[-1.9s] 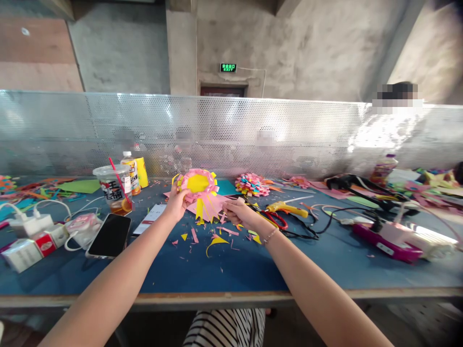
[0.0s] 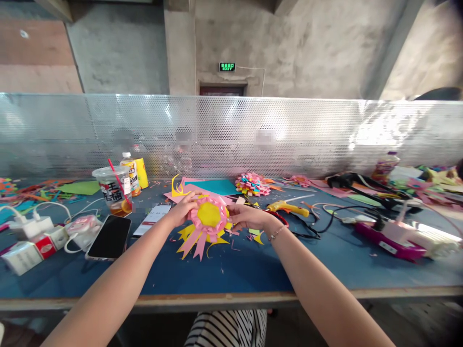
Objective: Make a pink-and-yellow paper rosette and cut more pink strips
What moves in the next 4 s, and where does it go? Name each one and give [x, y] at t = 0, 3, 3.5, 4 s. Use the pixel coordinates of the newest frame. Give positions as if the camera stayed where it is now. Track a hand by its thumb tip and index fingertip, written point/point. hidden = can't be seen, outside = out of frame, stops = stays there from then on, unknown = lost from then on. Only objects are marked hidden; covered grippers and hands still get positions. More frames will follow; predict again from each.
pink-and-yellow paper rosette: [207, 221] [199, 239] [201, 244] [201, 244]
scissors with yellow and red handles: [276, 218] [276, 218] [265, 219] [265, 220]
yellow glue gun: [288, 208] [298, 204] stops
left hand: [199, 207]/[204, 193] [190, 216]/[195, 210] [192, 216]/[197, 211] [191, 211]/[194, 213]
right hand: [230, 221]/[221, 215] [281, 204]/[288, 198] [267, 220]/[263, 212] [266, 223]/[266, 210]

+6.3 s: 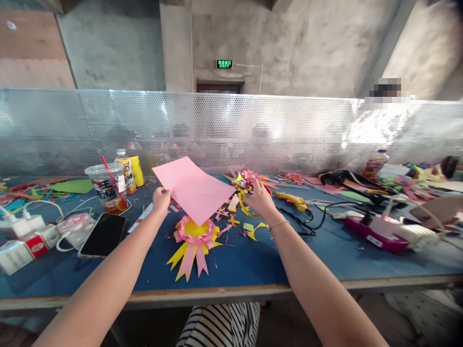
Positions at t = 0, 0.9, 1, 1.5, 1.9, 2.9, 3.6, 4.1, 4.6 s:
pink paper sheet: [194, 189] [202, 200] [202, 200] [206, 210] [202, 204] hidden [204, 206] [193, 188] [167, 166]
scissors with yellow and red handles: [245, 190] [222, 196] [222, 196] [229, 193] [234, 190] [241, 186] [247, 186] [243, 186] [234, 196]
left hand: [171, 190]/[170, 189] [208, 209]/[207, 204] [207, 210]/[206, 204] [207, 216]/[205, 207] [204, 218]/[200, 219] unknown
right hand: [243, 195]/[248, 178] [222, 207]/[213, 192] [222, 207]/[214, 192] [227, 205]/[221, 188] [237, 200]/[239, 183] [239, 191]/[243, 180] [242, 188]/[249, 177] [238, 192]/[242, 182] [231, 200]/[232, 191]

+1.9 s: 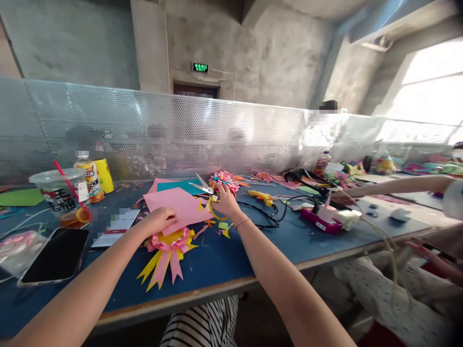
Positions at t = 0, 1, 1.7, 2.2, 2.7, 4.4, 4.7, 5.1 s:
pink paper sheet: [177, 207] hidden [180, 210] [168, 192] [138, 170] hidden [170, 195] [151, 171]
scissors with yellow and red handles: [210, 191] [215, 187] [221, 187] [217, 187] [209, 197] [210, 202] [212, 203] [213, 198]
right hand: [212, 201]/[213, 184] [213, 192]/[217, 181] [216, 189]/[223, 178] [213, 193]/[217, 183] [206, 201]/[207, 192] [208, 205]/[209, 202] [210, 206]/[210, 205] [208, 197]/[210, 194]

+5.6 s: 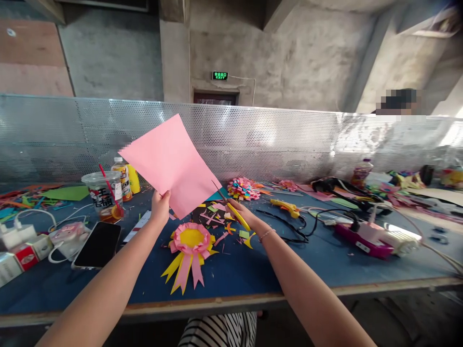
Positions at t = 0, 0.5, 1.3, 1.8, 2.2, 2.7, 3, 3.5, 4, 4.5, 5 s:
pink paper sheet: [172, 165] [179, 170] [175, 168] [174, 169] [176, 171] [174, 169] [176, 169] [180, 172] [179, 174] [177, 172] [183, 174]
left hand: [171, 189]/[168, 188] [174, 190]/[171, 186] [175, 190]/[171, 187] [173, 190]/[170, 187] [174, 190]/[170, 187] [173, 190]/[170, 185] [173, 190]/[169, 185] [176, 192]/[174, 188] [176, 193]/[173, 188] [174, 192]/[172, 186] [180, 195]/[179, 189]
right hand: [225, 206]/[224, 207] [225, 206]/[223, 206] [225, 206]/[224, 209] [225, 208]/[225, 210] [225, 207]/[223, 211] [223, 207]/[223, 212] [222, 209]/[221, 210] [224, 203]/[225, 210] [222, 205]/[226, 213] [220, 206]/[224, 212] [227, 214]/[229, 215]

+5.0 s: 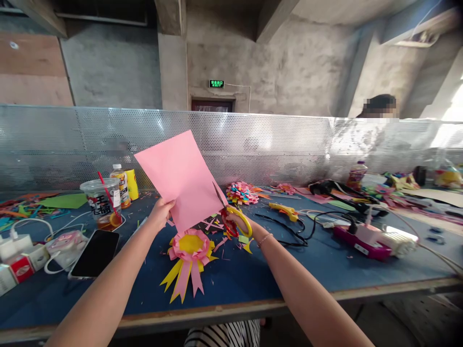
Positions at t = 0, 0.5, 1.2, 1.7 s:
pink paper sheet: [182, 179] [180, 180] [180, 178] [193, 193]
right hand: [226, 218]/[227, 220] [224, 216]/[222, 211] [218, 213]/[222, 213] [218, 211]/[218, 209]

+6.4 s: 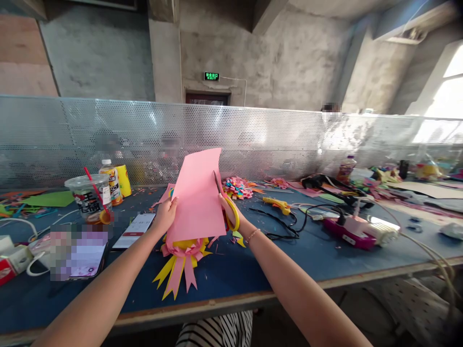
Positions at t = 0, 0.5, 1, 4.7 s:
scissors with yellow and red handles: hidden hidden [227, 199] [236, 199]
left hand: [177, 198]/[179, 205] [180, 199]/[177, 210] [180, 200]/[178, 209] [187, 204]/[182, 214]

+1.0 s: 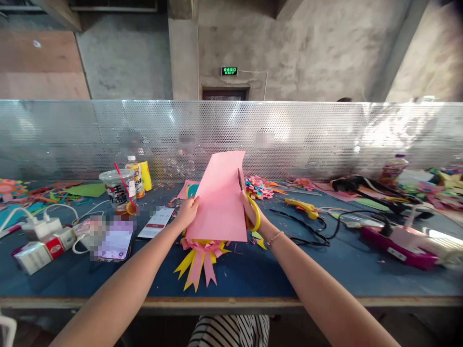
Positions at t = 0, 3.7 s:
scissors with yellow and red handles: [247, 199] [258, 199]

